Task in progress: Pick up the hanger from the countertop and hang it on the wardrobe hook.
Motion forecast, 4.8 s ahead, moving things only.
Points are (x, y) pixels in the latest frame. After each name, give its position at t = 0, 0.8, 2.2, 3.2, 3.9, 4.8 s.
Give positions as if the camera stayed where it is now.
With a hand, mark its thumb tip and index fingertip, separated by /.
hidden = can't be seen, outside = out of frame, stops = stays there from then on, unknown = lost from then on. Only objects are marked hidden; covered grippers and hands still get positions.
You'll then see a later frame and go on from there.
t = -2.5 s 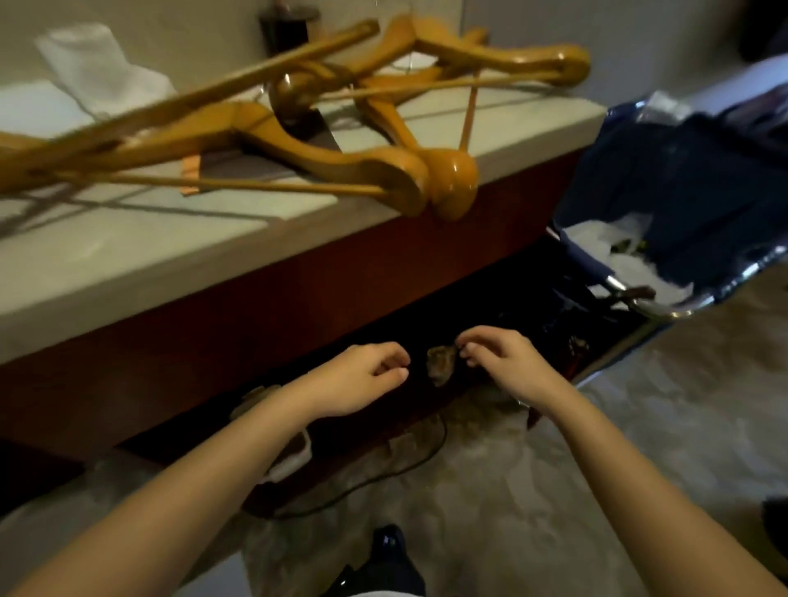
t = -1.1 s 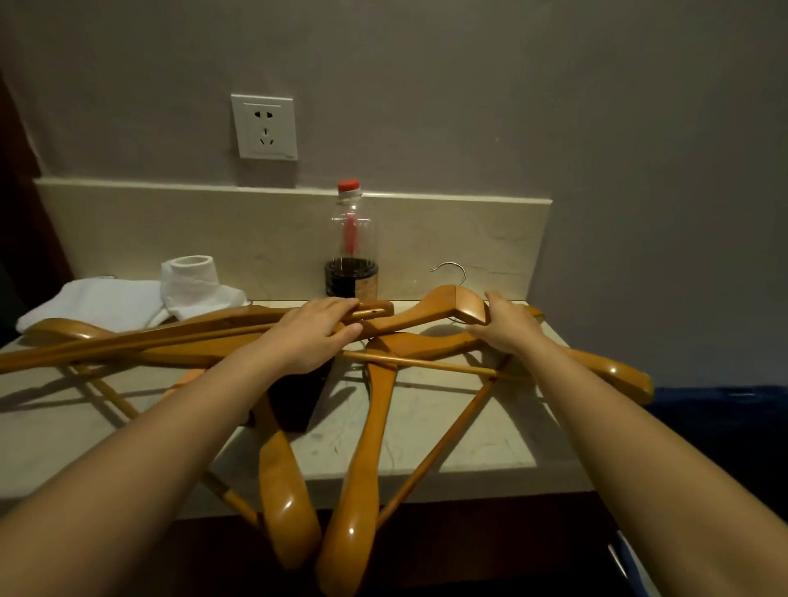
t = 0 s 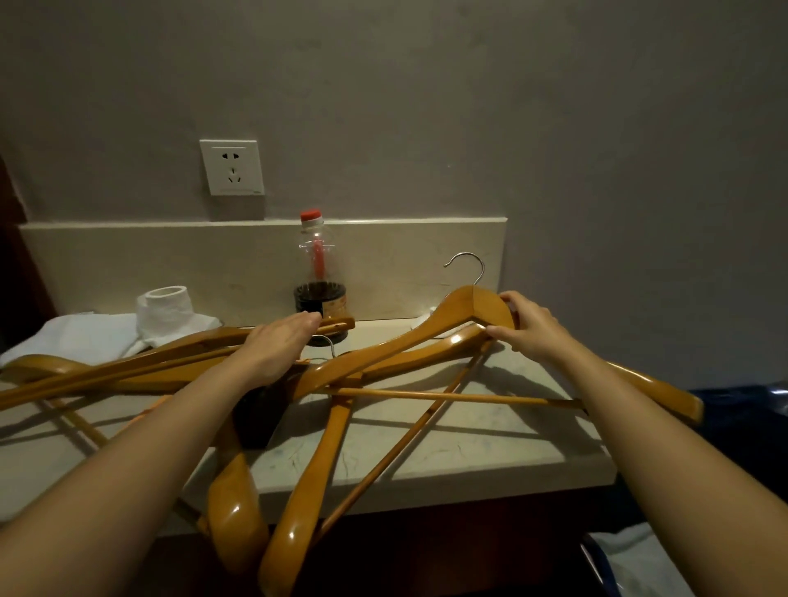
wide-shouldered wooden hanger: (472, 309) (381, 247) (282, 230) outside outside outside
slim notched wooden hanger: (191, 346) (189, 342) outside hidden hidden hidden
left hand: (320, 324)/(321, 310) (191, 342)/(189, 320) (0, 335)/outside unknown
right hand: (480, 329)/(491, 297) (378, 267)/(401, 244) (269, 261)/(295, 273) unknown

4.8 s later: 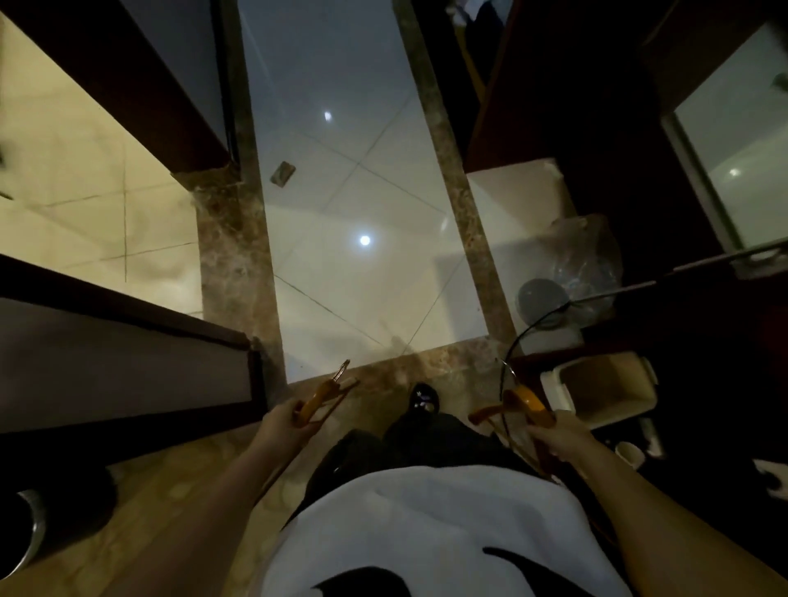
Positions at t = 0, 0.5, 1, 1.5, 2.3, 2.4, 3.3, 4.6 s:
wide-shouldered wooden hanger: (527, 401) (463, 200) (452, 154) (463, 65) outside outside outside outside
slim notched wooden hanger: (320, 396) (281, 320) (280, 168) (306, 54) outside outside outside outside
left hand: (320, 421)/(316, 419) (283, 342)/(282, 339) (277, 177)/(274, 177) (308, 65)/(304, 63) outside outside outside outside
right hand: (523, 426)/(533, 435) (461, 224)/(469, 232) (452, 179)/(456, 187) (458, 81)/(467, 98) outside outside outside outside

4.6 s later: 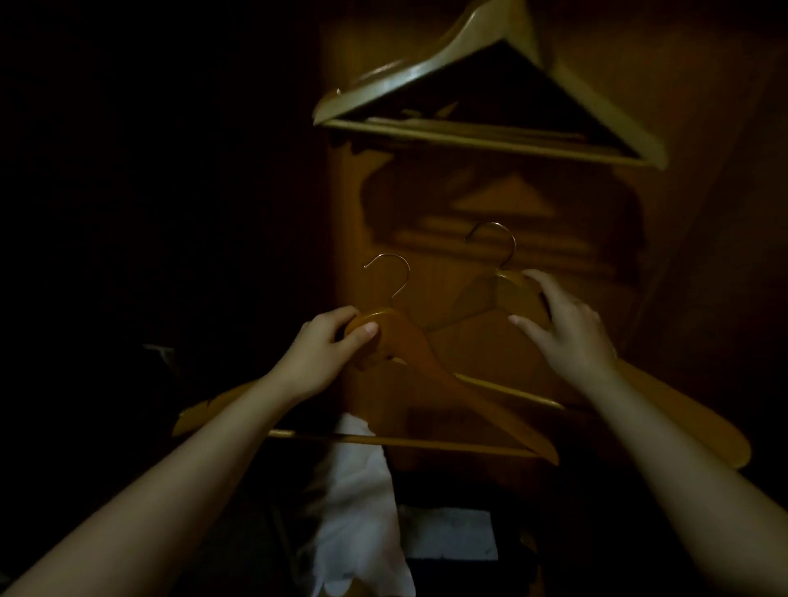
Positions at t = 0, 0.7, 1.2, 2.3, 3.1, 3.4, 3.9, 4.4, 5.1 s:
wide-shouldered wooden hanger: (501, 295) (581, 50) outside outside hidden hidden hidden hidden hidden
slim notched wooden hanger: (392, 335) (454, 120) (455, 42) (513, 37) outside (503, 11) (508, 11) (522, 6) (518, 42)
left hand: (375, 322)/(374, 339) (449, 153)/(434, 82) (451, 68)/outside (499, 68)/outside (516, 0)/outside (496, 34)/outside (504, 36)/outside (508, 63)/outside (524, 351)/(523, 327)
right hand: (509, 317)/(523, 267) (595, 87)/outside (549, 13)/outside (553, 28)/outside (524, 18)/outside (511, 46)/outside (527, 46)/outside (538, 74)/outside (567, 345)/(556, 325)

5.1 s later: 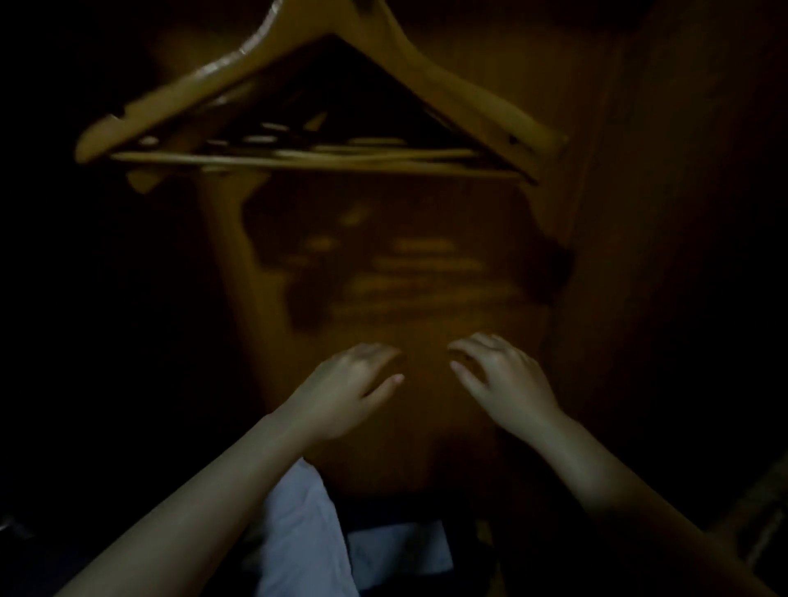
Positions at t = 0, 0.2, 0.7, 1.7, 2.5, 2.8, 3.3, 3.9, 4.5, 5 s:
left hand: (404, 375)/(407, 344) (412, 480)/(415, 475) outside outside outside outside outside outside outside outside
right hand: (450, 358)/(441, 336) (484, 474)/(478, 464) outside unknown

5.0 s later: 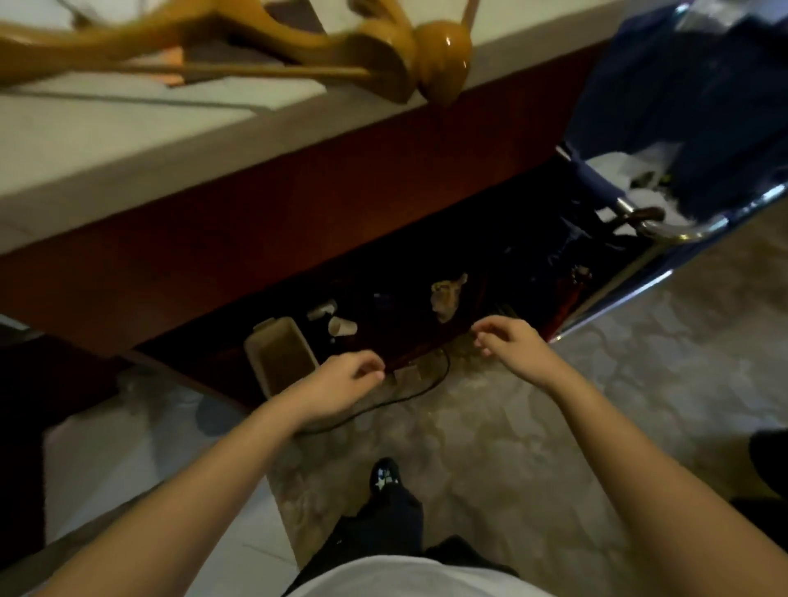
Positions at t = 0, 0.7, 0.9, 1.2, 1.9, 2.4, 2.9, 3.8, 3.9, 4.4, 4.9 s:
wide-shouldered wooden hanger: (425, 37) (425, 37) (425, 37) (425, 37) outside outside outside (442, 9) (445, 20) (449, 13) (455, 16)
wide-shouldered wooden hanger: (222, 20) (222, 20) (222, 20) (222, 20) (222, 20) (222, 20) (240, 31) (228, 13) (234, 4) outside (327, 46)
left hand: (384, 371)/(389, 365) outside outside outside (417, 1)/outside outside outside (232, 34)/outside (235, 28)/outside (287, 11)/outside (352, 69)/(321, 63)
right hand: (479, 333)/(468, 329) outside outside outside outside outside outside (478, 7)/outside (479, 18)/outside (485, 23)/outside (493, 33)/(493, 31)

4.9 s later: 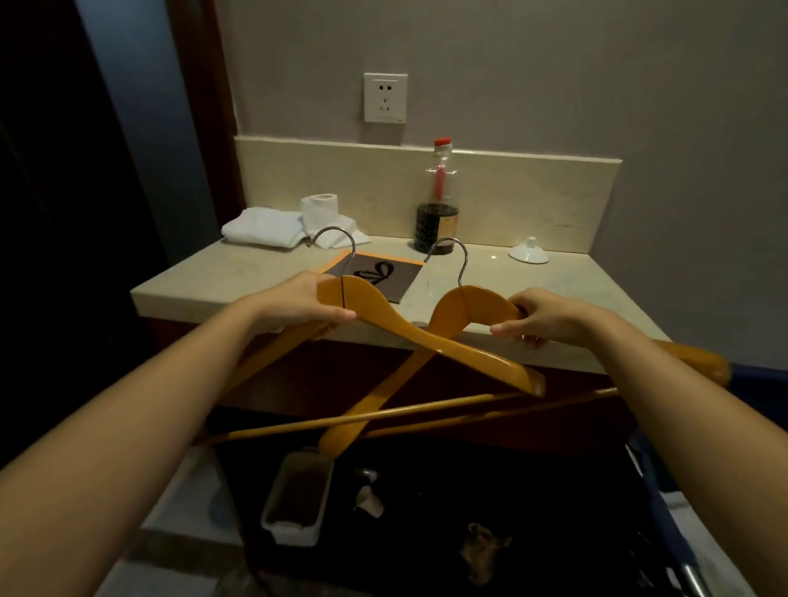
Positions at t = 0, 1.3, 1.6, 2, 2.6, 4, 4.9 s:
wide-shouldered wooden hanger: (468, 308) outside outside outside (128, 579) outside outside
wide-shouldered wooden hanger: (351, 298) outside outside outside outside outside outside
left hand: (357, 313)/(355, 302) outside outside outside outside outside outside
right hand: (488, 329)/(497, 327) outside outside outside (135, 588)/(158, 586) outside outside

